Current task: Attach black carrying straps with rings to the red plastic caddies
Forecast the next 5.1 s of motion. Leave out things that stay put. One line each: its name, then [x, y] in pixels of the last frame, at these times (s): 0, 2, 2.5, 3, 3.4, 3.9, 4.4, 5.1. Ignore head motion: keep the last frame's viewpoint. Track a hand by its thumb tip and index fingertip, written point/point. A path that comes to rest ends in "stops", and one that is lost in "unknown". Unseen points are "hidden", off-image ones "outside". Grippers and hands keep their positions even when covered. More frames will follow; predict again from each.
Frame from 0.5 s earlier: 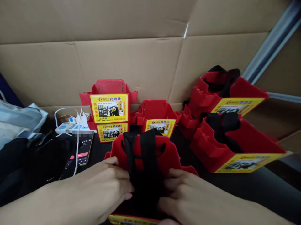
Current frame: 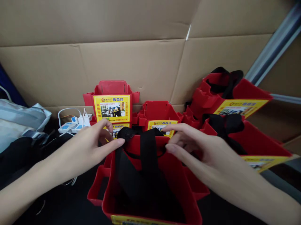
red plastic caddy with black strap: [150, 181] hidden hidden [217, 119] stops
left hand: [120, 138]/[113, 135] [121, 177]/[133, 179] [133, 186]/[141, 185] [131, 179]/[133, 157] [127, 170]/[132, 153] [126, 170]/[132, 155] stops

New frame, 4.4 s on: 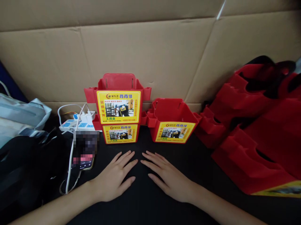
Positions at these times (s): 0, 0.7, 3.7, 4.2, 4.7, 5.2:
black carrying strap with rings: hidden hidden [153, 117] [155, 125] [156, 126] [154, 131]
left hand: [133, 178]/[139, 161] [132, 176]/[138, 162] [146, 119]/[143, 121] [145, 124]/[142, 124] [135, 125]/[127, 127] [146, 127]/[145, 128]

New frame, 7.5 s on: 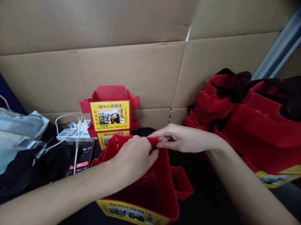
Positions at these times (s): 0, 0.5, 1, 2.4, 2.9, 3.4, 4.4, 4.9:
red plastic caddy with yellow label: [143, 184] [147, 177] [150, 184] [144, 183] stops
black carrying strap with rings: [155, 146] [140, 146] [117, 135] [141, 147] [124, 142] [131, 186] [108, 193] [105, 191]
left hand: [153, 150]/[150, 158] [116, 154]/[108, 166] unknown
right hand: [158, 146]/[145, 145] [165, 141]/[152, 145] [143, 147]/[138, 144] [150, 145]/[147, 148] [168, 164]/[174, 166] [138, 147]/[128, 139] [138, 197]/[130, 208] [135, 209]/[137, 222]

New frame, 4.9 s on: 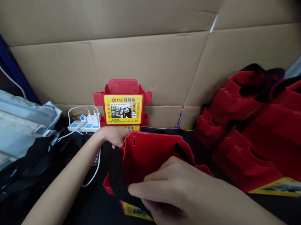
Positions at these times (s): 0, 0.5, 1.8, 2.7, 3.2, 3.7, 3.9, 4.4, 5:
red plastic caddy with yellow label: [153, 166] [153, 166] [153, 166] [159, 180] [159, 176] [160, 176] [160, 178] [160, 180] [162, 182]
black carrying strap with rings: [120, 181] [113, 130] [149, 130] [129, 203] [132, 196] [169, 132] [154, 132] [154, 148] [158, 148]
left hand: [124, 147]/[132, 147] [102, 132]/[118, 129] [126, 133]/[122, 129] [127, 141]/[120, 148] [131, 135]/[126, 138] [136, 135]/[139, 136] [136, 134]/[140, 136] [134, 135]/[136, 139] [139, 136]/[141, 139]
right hand: [155, 202]/[158, 215] outside/[162, 224] [159, 132]/[147, 128] [154, 133]/[149, 131] [139, 138]/[136, 142] [175, 118]/[173, 112] [146, 139]/[136, 137] [158, 131]/[149, 125] [152, 123]/[149, 125]

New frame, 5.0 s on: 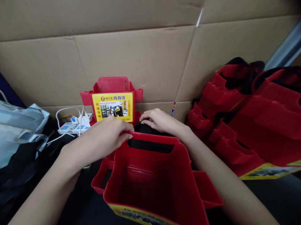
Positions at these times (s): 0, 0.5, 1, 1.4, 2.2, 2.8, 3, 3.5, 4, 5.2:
black carrying strap with rings: [150, 145] [149, 113] [145, 114] [145, 115] [138, 118] [121, 98] [120, 97] [150, 132] [172, 111] [99, 96]
left hand: [129, 134]/[132, 137] [139, 126]/[135, 120] [115, 122]/[114, 125] [149, 122]/[150, 113] [142, 119]/[140, 120] [121, 103]/[119, 110] [120, 102]/[115, 109] [140, 150]/[149, 140] [148, 110]/[148, 117] [34, 61]/[43, 56]
right hand: [144, 121]/[141, 122] [150, 111]/[149, 111] [165, 112]/[167, 113] [149, 113]/[147, 112] [145, 115]/[144, 116] [160, 137]/[161, 136] [161, 130]/[162, 129] [170, 131]/[159, 134] [163, 104]/[149, 105] [170, 130]/[160, 128]

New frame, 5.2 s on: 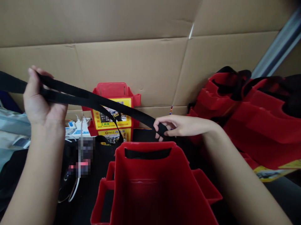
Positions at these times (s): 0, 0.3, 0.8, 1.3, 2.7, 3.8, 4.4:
black carrying strap with rings: [99, 102] [95, 109] [132, 121] [140, 115] [143, 124] [140, 125] [140, 122]
left hand: [35, 68]/[44, 63] [50, 72]/[44, 79] [144, 116]/[127, 114] [144, 125]/[131, 119] [147, 127]/[147, 122] [145, 118]/[138, 116] [140, 126]/[142, 115]
right hand: [168, 135]/[158, 133] [170, 137]/[166, 132] [135, 136]/[132, 130] [149, 112]/[145, 106] [144, 113]/[145, 119] [143, 118]/[146, 118] [144, 121]/[142, 118]

